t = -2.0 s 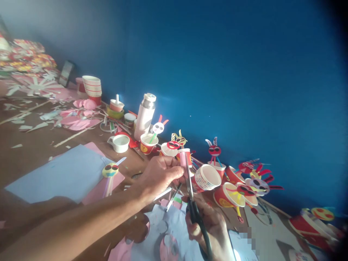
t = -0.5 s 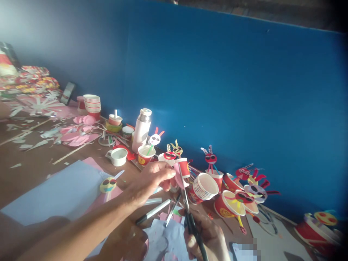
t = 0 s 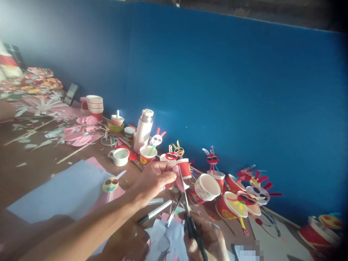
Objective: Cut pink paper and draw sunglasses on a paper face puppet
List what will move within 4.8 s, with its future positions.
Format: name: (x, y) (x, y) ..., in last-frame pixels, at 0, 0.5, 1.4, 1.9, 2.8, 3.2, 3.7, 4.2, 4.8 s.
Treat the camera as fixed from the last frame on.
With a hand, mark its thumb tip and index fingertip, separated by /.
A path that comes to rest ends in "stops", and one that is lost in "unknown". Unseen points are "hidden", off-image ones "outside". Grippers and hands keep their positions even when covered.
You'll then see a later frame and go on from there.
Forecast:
black-handled scissors: (189, 213) (189, 213) (188, 214) (190, 212) (171, 219) (139, 229) (133, 239) (132, 247) (133, 254)
small pink paper cutout: (179, 178) (180, 181) (180, 182) (181, 185) (167, 170) (150, 170) (155, 180) (153, 187) (156, 192)
left hand: (179, 176)/(179, 180) (179, 178)/(181, 182) (180, 179)/(179, 182) (179, 182)/(179, 184) (166, 164)/(165, 169) (148, 167)/(144, 171) (156, 180)/(146, 190) (154, 185)/(145, 192) (156, 190)/(154, 195)
right hand: (184, 239)/(177, 218) (184, 242)/(180, 220) (180, 239)/(177, 221) (183, 244)/(178, 221) (164, 228)/(164, 211) (150, 237)/(142, 226) (140, 241)/(135, 236) (130, 257)/(125, 243) outside/(124, 255)

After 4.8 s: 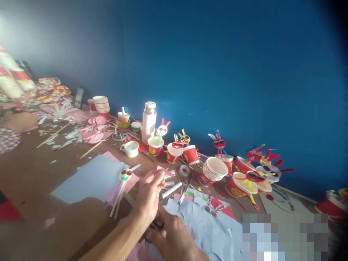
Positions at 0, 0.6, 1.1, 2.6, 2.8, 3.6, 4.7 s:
black-handled scissors: (152, 222) (143, 206) stops
small pink paper cutout: (165, 173) (182, 187) (190, 198) (191, 198) (192, 196) (192, 194) (184, 185)
left hand: (165, 171)/(164, 176) (182, 185)/(180, 187) (187, 193)/(186, 198) (193, 196)/(190, 206) (195, 200)/(191, 207) (189, 198)/(190, 211) (183, 189)/(182, 199)
right hand: (152, 233)/(145, 223) (182, 190)/(183, 188) (196, 197)/(196, 200) (195, 200)/(198, 209) (194, 200)/(198, 207) (194, 199)/(195, 207) (193, 192)/(191, 201)

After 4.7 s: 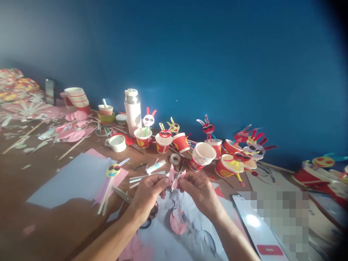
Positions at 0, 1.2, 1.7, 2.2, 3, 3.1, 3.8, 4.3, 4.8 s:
small pink paper cutout: (171, 174) (171, 182) (170, 185) (170, 191) (173, 187) (172, 186) (174, 181) (174, 184) (162, 197)
small pink paper cutout: (182, 175) (176, 184) (174, 183) (174, 185) (177, 180) (177, 179) (178, 176) (185, 178) (190, 198)
left hand: (170, 179)/(170, 188) (173, 189)/(176, 184) (172, 184)/(173, 192) (170, 180)/(178, 187) (173, 180)/(169, 190) (174, 180)/(170, 191) (177, 184)/(168, 192) (175, 185)/(172, 194) (168, 186)/(171, 188)
right hand: (180, 180)/(178, 189) (178, 187)/(178, 193) (176, 187)/(179, 192) (178, 183)/(177, 191) (177, 183)/(176, 191) (177, 183)/(175, 190) (176, 180)/(176, 187) (187, 176)/(185, 180) (195, 197)/(193, 203)

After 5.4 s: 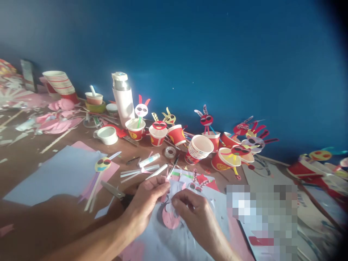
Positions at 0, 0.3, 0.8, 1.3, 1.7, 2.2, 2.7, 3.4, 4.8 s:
small pink paper cutout: (165, 183) (168, 193) (142, 192) (60, 187) (45, 194) (53, 188) (117, 187) (175, 187) (170, 189)
left hand: (174, 183)/(167, 193) (174, 184)/(168, 196) (147, 188)/(146, 192) (64, 183)/(61, 187) (48, 194)/(48, 195) (55, 191)/(58, 190) unknown
right hand: (174, 200)/(173, 208) (167, 202)/(173, 213) (149, 209)/(156, 220) (125, 211)/(120, 222) (103, 214)/(101, 214) (102, 220)/(100, 215) (193, 208)/(187, 208) (189, 201)/(184, 203) (183, 203)/(173, 200)

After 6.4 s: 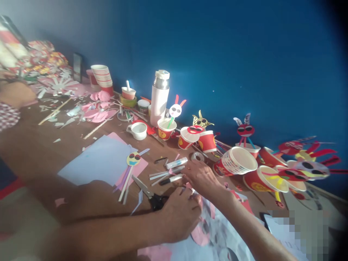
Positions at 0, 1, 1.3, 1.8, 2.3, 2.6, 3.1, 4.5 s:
small pink paper cutout: (189, 187) (201, 199) stops
left hand: (203, 219)/(200, 207) (197, 210)/(205, 209) (200, 212)/(205, 210) (199, 210)/(205, 209) (192, 206)/(202, 209) (193, 206)/(202, 209) (196, 207)/(202, 209) (195, 214)/(197, 211)
right hand: (188, 174)/(185, 177) (222, 213)/(214, 206) (218, 215)/(212, 209) (215, 213)/(212, 209) (217, 211)/(212, 208) (217, 211)/(212, 208) (224, 211)/(218, 211) (221, 215)/(216, 210)

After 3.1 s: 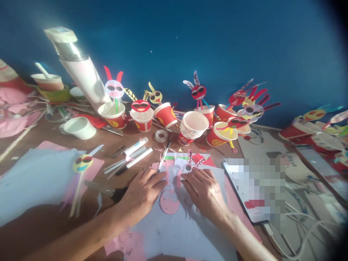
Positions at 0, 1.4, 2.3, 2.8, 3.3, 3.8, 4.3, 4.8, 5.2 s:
black-handled scissors: (111, 193) (111, 193) (111, 193) (95, 191) (105, 190) stops
ballpoint pen with black grip: (164, 155) (164, 155) (164, 155) (164, 155) (164, 155) (165, 148) (203, 169) (195, 191) (199, 190)
right hand: (185, 179)/(181, 180) (180, 184)/(177, 181) (132, 178)/(129, 181) (103, 188)/(106, 191) (141, 165)/(144, 170) (169, 153)/(162, 152) (186, 163)/(187, 167) (178, 183)/(180, 183) (181, 181)/(179, 177)

